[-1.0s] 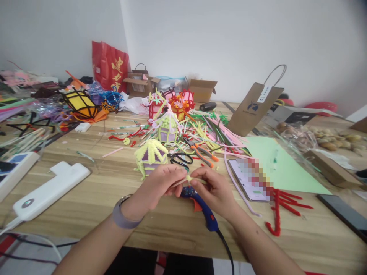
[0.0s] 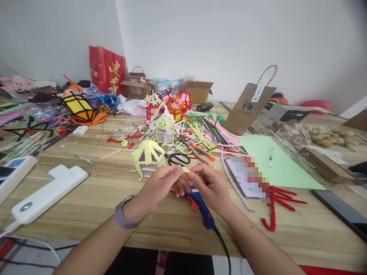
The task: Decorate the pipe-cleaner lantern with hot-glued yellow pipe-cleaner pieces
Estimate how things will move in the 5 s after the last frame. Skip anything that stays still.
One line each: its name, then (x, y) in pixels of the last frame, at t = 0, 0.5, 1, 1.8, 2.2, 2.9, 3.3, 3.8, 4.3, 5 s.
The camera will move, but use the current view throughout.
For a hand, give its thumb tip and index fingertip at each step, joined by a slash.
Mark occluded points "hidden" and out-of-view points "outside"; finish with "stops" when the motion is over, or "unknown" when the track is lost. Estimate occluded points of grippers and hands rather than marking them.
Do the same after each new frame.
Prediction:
thin wooden stick: (182, 173) (171, 197) (177, 185) (193, 159) (199, 152) (203, 154) (208, 161) hidden hidden (200, 163)
yellow pipe-cleaner piece: (186, 170) (193, 173) (201, 168) (190, 174) (186, 173) (183, 172) (182, 172) (182, 174) (183, 175) hidden
left hand: (184, 165)/(188, 184) (161, 152)/(161, 169) (173, 159)/(173, 166) (181, 170)/(183, 184) (183, 171)/(183, 183) (182, 172)/(180, 180) (178, 175)/(178, 182) (179, 181)/(177, 187) (182, 171)/(182, 188) (180, 175)/(176, 189)
right hand: (189, 172)/(189, 178) (195, 175)/(196, 181) (203, 170)/(202, 177) (195, 177)/(194, 179) (191, 179)/(188, 177) (189, 178)/(184, 175) (190, 176)/(184, 174) (185, 178)/(182, 178) (190, 175)/(184, 176) (187, 179)/(181, 177)

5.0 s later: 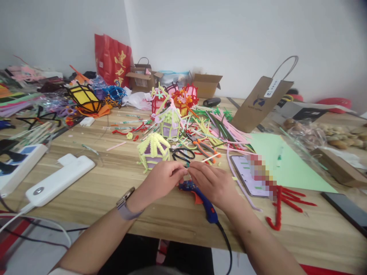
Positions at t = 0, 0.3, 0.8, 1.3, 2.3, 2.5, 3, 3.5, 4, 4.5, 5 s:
left hand: (186, 170)/(181, 183) (185, 172)/(180, 182) (185, 178)/(182, 184) (188, 168)/(179, 184) (185, 173)/(184, 178) (185, 173)/(182, 178) (189, 168)/(185, 183) (183, 173)/(185, 178) (183, 169)/(179, 181) (183, 171)/(184, 176) (184, 169)/(182, 184)
right hand: (193, 174)/(187, 171) (191, 174)/(188, 170) (190, 177)/(190, 180) (193, 173)/(190, 174) stops

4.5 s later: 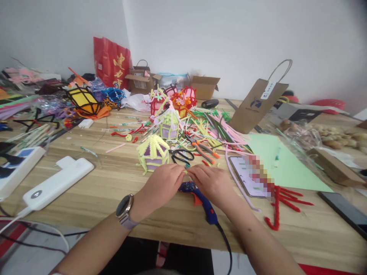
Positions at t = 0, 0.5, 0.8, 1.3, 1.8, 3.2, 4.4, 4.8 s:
thin wooden stick: hidden hidden hidden hidden hidden (191, 176) (219, 198) (211, 170)
yellow pipe-cleaner piece: hidden hidden hidden hidden (186, 173) (185, 172) (193, 182) (191, 178)
left hand: (182, 173)/(184, 177) (184, 170)/(181, 185) (184, 172)/(182, 180) (184, 177)/(186, 178) (185, 169)/(181, 184) (191, 183)/(187, 170) (191, 178)/(186, 188) (194, 182)/(191, 191)
right hand: (190, 171)/(190, 173) (190, 174)/(188, 174) (191, 174)/(189, 174) (189, 173)/(191, 175) (190, 175)/(190, 177) (192, 175)/(190, 177) (194, 179)/(197, 187) (191, 171)/(192, 176)

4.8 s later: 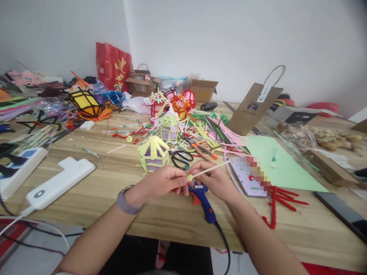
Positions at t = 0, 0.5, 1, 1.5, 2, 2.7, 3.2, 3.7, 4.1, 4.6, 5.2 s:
yellow and purple pipe-cleaner lantern: (154, 154) (154, 154) (154, 154) (154, 154) (154, 154) (153, 156) (156, 159) (157, 160) stops
thin wooden stick: (209, 170) (201, 154) (198, 151) (215, 168) (208, 153) (165, 130) (165, 129) (163, 126) (165, 130) stops
yellow pipe-cleaner piece: (190, 177) (184, 163) (187, 173) (190, 172) (190, 162) (158, 143) hidden hidden hidden hidden hidden
left hand: (193, 181)/(190, 190) (180, 164)/(178, 175) (179, 175)/(183, 177) (187, 169)/(189, 173) (184, 167)/(187, 162) (145, 151)/(150, 139) (154, 154)/(155, 144) (155, 153)/(154, 146) (155, 155)/(155, 147) (158, 157)/(156, 148) (161, 159)/(157, 149)
right hand: (190, 171)/(191, 175) (188, 171)/(188, 180) (192, 170)/(192, 174) (194, 173)/(196, 184) (194, 163)/(191, 169) (157, 143)/(159, 150) (161, 145)/(162, 150) (162, 144)/(161, 148) (164, 145)/(163, 150) (163, 147)/(164, 152) (163, 148)/(164, 153)

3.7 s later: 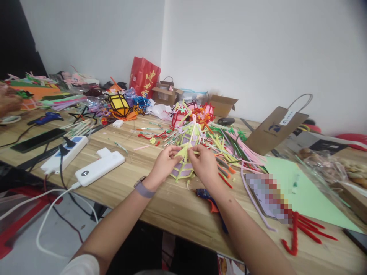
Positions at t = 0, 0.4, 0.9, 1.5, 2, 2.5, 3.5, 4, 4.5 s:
blue hot glue gun: (210, 197) (210, 197) (210, 197) (210, 197) (210, 197) (210, 197) (216, 201) (263, 204) (268, 183)
yellow and purple pipe-cleaner lantern: (183, 163) (184, 163) (184, 164) (184, 164) (184, 165) (185, 162) (190, 157) stops
thin wooden stick: (192, 134) (194, 138) (194, 138) (193, 137) (192, 139) (202, 138) (218, 144) (216, 145) (212, 151)
left hand: (182, 156)/(181, 150) (182, 158)/(182, 151) (185, 160)/(183, 152) (187, 162)/(184, 153) (186, 162)/(183, 153) (185, 161)/(182, 151) (209, 164)/(208, 163) (211, 170)/(206, 164) (211, 172)/(205, 167)
right hand: (190, 150)/(187, 153) (192, 151)/(189, 154) (191, 152)/(190, 156) (190, 153)/(190, 158) (191, 156)/(189, 158) (198, 155)/(196, 157) (223, 207)/(226, 210) (260, 219)/(252, 219) (275, 202)/(259, 194)

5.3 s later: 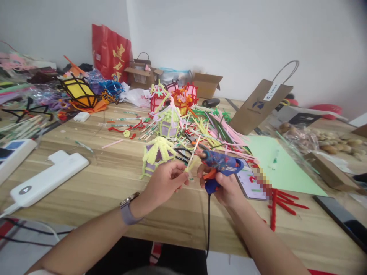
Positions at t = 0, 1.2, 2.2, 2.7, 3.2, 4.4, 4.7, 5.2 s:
blue hot glue gun: (221, 164) (224, 164) (221, 164) (220, 163) (220, 162) (220, 162) (236, 156) (235, 182)
thin wooden stick: (193, 153) (191, 150) (191, 150) (190, 151) (190, 151) (187, 152) (189, 149) (184, 138)
yellow pipe-cleaner piece: (192, 165) (190, 160) (190, 160) (190, 161) (190, 161) (187, 162) (188, 159) (186, 149)
left hand: (190, 173)/(188, 173) (184, 167)/(186, 170) (184, 167)/(186, 172) (185, 167)/(185, 172) (184, 168)/(185, 172) (185, 168)/(185, 172) (186, 168)/(185, 172) (183, 162)/(181, 163)
right hand: (217, 173)/(204, 167) (215, 168)/(214, 179) (211, 167)/(212, 180) (209, 166)/(214, 182) (209, 167)/(216, 182) (209, 166)/(217, 180) (232, 157)/(218, 162) (230, 206)/(232, 189)

